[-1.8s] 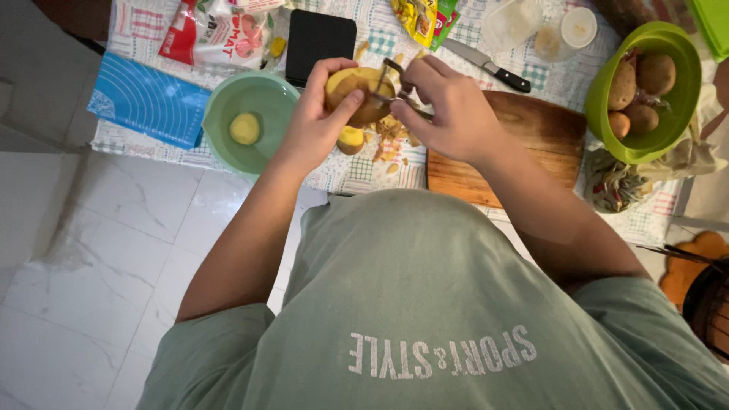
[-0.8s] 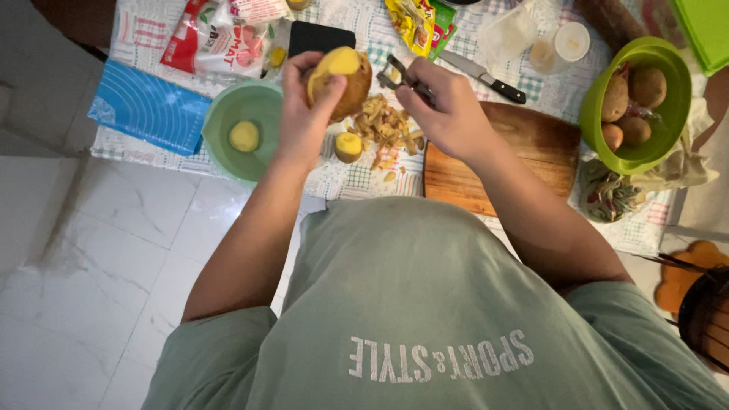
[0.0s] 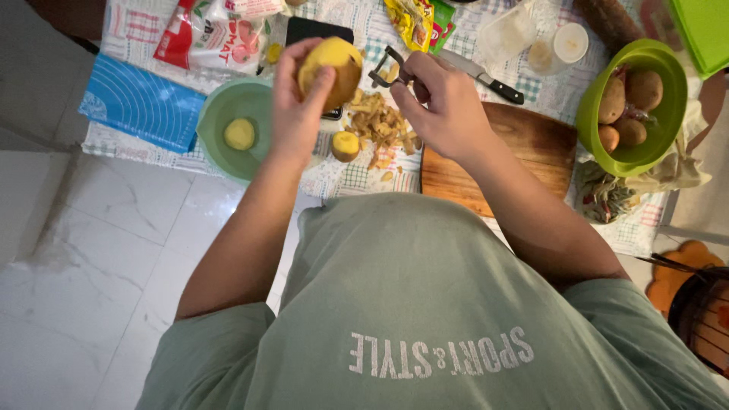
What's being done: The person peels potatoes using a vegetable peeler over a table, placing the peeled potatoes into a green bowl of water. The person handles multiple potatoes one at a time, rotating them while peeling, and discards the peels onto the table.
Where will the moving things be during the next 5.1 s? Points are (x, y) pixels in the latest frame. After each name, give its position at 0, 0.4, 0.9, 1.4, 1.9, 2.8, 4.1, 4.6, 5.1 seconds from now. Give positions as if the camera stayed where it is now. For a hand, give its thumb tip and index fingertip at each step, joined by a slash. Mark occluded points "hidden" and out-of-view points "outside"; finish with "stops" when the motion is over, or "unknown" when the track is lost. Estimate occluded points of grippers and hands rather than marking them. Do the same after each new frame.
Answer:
large potato: (330, 73) (348, 90) (344, 91) (350, 91) (350, 91) (343, 87) (345, 92) (312, 63) (346, 104)
metal vegetable peeler: (396, 71) (379, 88) (398, 109) (410, 71) (402, 103) (399, 67) (390, 90) (408, 84) (391, 108)
left hand: (327, 69)/(318, 47) (342, 82)/(343, 64) (321, 79)/(331, 73) (346, 82)/(340, 63) (333, 79)/(343, 67) (349, 85)/(335, 58) (354, 90)/(344, 63) (314, 59)/(299, 30) (353, 99)/(351, 74)
right hand: (397, 91)/(409, 84) (388, 107)/(396, 89) (408, 124)/(412, 103) (392, 101)/(409, 80) (402, 110)/(407, 105) (398, 89)/(404, 75) (400, 111)/(405, 91) (413, 106)/(423, 92) (404, 123)/(407, 104)

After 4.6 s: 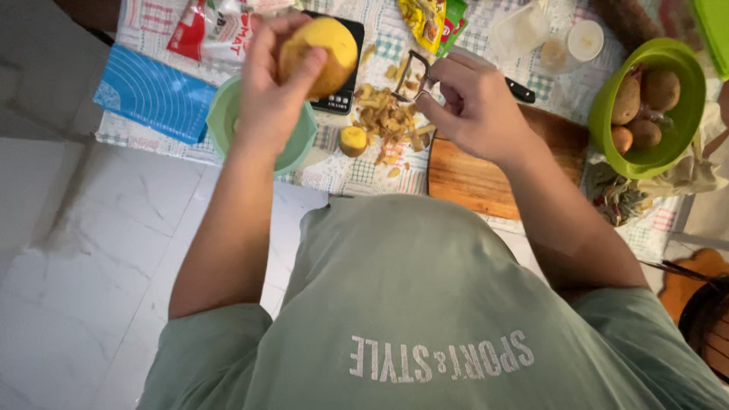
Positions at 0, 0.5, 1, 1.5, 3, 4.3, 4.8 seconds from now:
large potato: (318, 57) (353, 99) (324, 85) (367, 89) (338, 60) (356, 64) (347, 64)
metal vegetable peeler: (417, 79) (399, 104) (422, 93) (404, 86) (411, 80) (404, 69) (425, 49)
left hand: (320, 52)/(305, 22) (360, 94)/(358, 68) (328, 89)/(311, 54) (361, 77)/(370, 64) (330, 57)/(319, 42) (342, 53)/(341, 34) (322, 45)/(339, 24)
right hand: (421, 102)/(432, 87) (412, 119)/(415, 99) (430, 117)/(440, 101) (402, 115)/(424, 100) (413, 104)/(422, 105) (403, 91)/(418, 97) (416, 73)/(438, 75)

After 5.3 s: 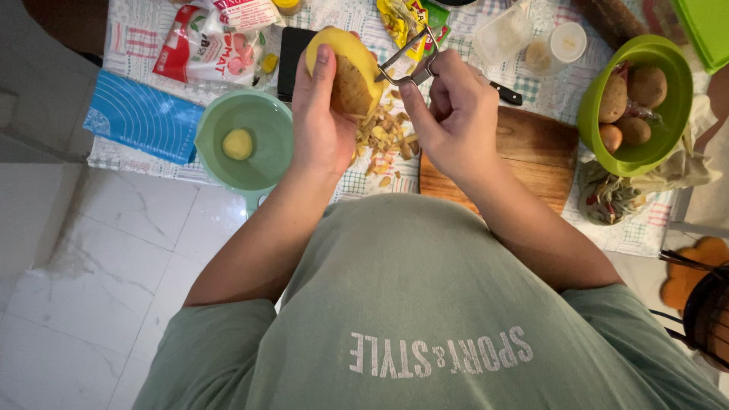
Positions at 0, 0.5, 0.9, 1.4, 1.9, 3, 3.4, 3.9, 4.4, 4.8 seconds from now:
large potato: (344, 74) (343, 68) (347, 61) (354, 54) (356, 63) (386, 90) (382, 101) (359, 94) (345, 89) (336, 88)
metal vegetable peeler: (415, 60) (424, 60) (430, 58) (437, 55) (435, 76) (444, 102) (430, 98) (415, 102) (423, 81) (402, 79)
left hand: (321, 54)/(339, 36) (333, 66)/(314, 38) (337, 59)/(318, 28) (357, 69)/(323, 24) (358, 63)/(339, 28) (382, 58)/(393, 55) (374, 63)/(391, 75) (354, 70)/(351, 58) (321, 71)/(333, 62) (296, 56)/(334, 60)
right hand: (408, 87)/(428, 79) (410, 82)/(436, 89) (413, 82)/(440, 92) (420, 78)/(442, 94) (419, 99)/(444, 107) (437, 121)/(457, 116) (422, 124)/(444, 128) (410, 120)/(406, 118) (419, 99)/(422, 104) (411, 98)/(415, 106)

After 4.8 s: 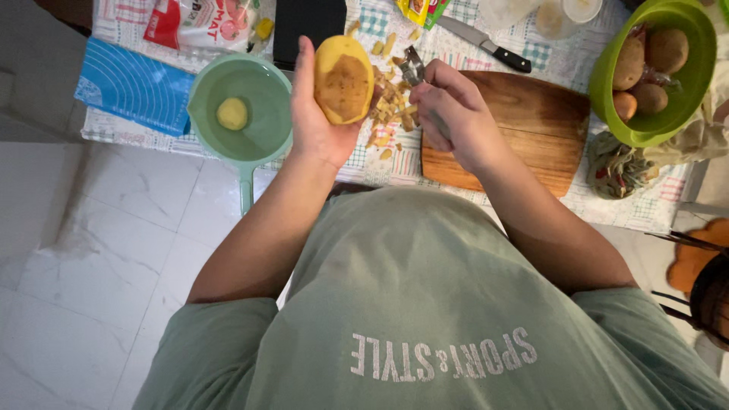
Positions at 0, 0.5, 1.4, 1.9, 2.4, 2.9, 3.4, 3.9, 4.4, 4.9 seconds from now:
large potato: (343, 80) (359, 73) (372, 56) (384, 83) (386, 112) (365, 97) (366, 101) (374, 98) (370, 99) (366, 86)
metal vegetable peeler: (413, 69) (372, 61) (401, 54) (393, 93) (426, 105) (439, 90) (436, 171) (464, 80) (484, 56) (416, 60)
left hand: (300, 48)/(340, 50) (333, 39)/(354, 28) (336, 22)/(374, 26) (370, 38)/(389, 57) (390, 68)/(411, 89) (347, 57)/(373, 68) (349, 65)/(373, 74) (358, 64)/(383, 73) (348, 68)/(379, 73) (341, 53)/(371, 57)
right hand: (423, 90)/(428, 97) (378, 84)/(396, 77) (406, 68)/(420, 65) (407, 112)/(416, 90) (447, 121)/(442, 98) (449, 113)/(436, 115) (434, 177)/(433, 188) (450, 86)/(440, 91) (479, 59)/(479, 46) (431, 79)/(423, 71)

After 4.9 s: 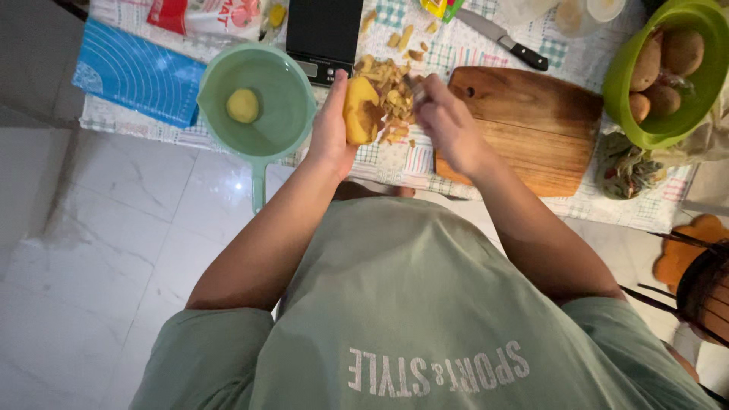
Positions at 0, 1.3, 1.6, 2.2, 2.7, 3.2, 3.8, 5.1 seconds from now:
large potato: (362, 110) (313, 51) (357, 69) (348, 83) (355, 118) (352, 129) (319, 103) (325, 106)
metal vegetable peeler: (413, 89) (392, 98) (364, 93) (391, 94) (377, 123) (374, 124) (411, 97) (417, 99)
left hand: (338, 78)/(369, 81) (272, 10)/(304, 13) (332, 40)/(354, 44) (314, 38)/(357, 50) (339, 55)/(382, 95) (360, 76)/(386, 109) (273, 64)/(329, 64) (296, 75)/(322, 75)
right hand: (427, 108)/(420, 99) (394, 120)/(405, 120) (374, 116)/(385, 107) (395, 124)/(406, 115) (386, 141)/(393, 129) (386, 137)/(399, 129) (420, 111)/(432, 112) (427, 113)/(446, 103)

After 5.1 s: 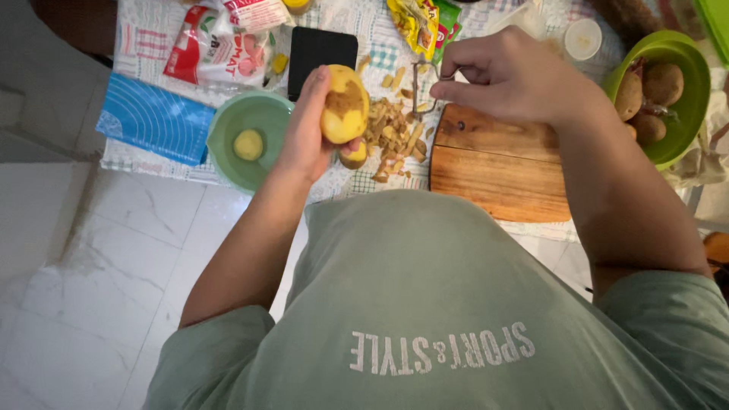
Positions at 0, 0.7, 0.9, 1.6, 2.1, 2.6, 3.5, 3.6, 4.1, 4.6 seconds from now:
large potato: (343, 104) (360, 118) (370, 128) (368, 128) (364, 113) (349, 92) (326, 71) (325, 72) (320, 50) (292, 35)
metal vegetable peeler: (427, 90) (403, 120) (394, 132) (402, 94) (395, 89) (444, 39) (415, 39) (419, 36) (335, 26) (323, 65)
left hand: (318, 75)/(340, 77) (340, 82)/(364, 93) (360, 84)/(390, 115) (361, 90)/(385, 116) (348, 73)/(375, 92) (363, 90)/(353, 70) (299, 43)/(328, 41) (293, 41)/(328, 39) (294, 25)/(316, 13) (256, 11)/(277, 1)
right hand: (438, 102)/(454, 94) (419, 127)/(430, 109) (410, 138)/(418, 123) (412, 114)/(424, 93) (413, 103)/(423, 86) (442, 59)/(455, 51) (414, 55)/(422, 37) (418, 52)/(426, 36) (343, 49)/(356, 34) (332, 81)/(339, 65)

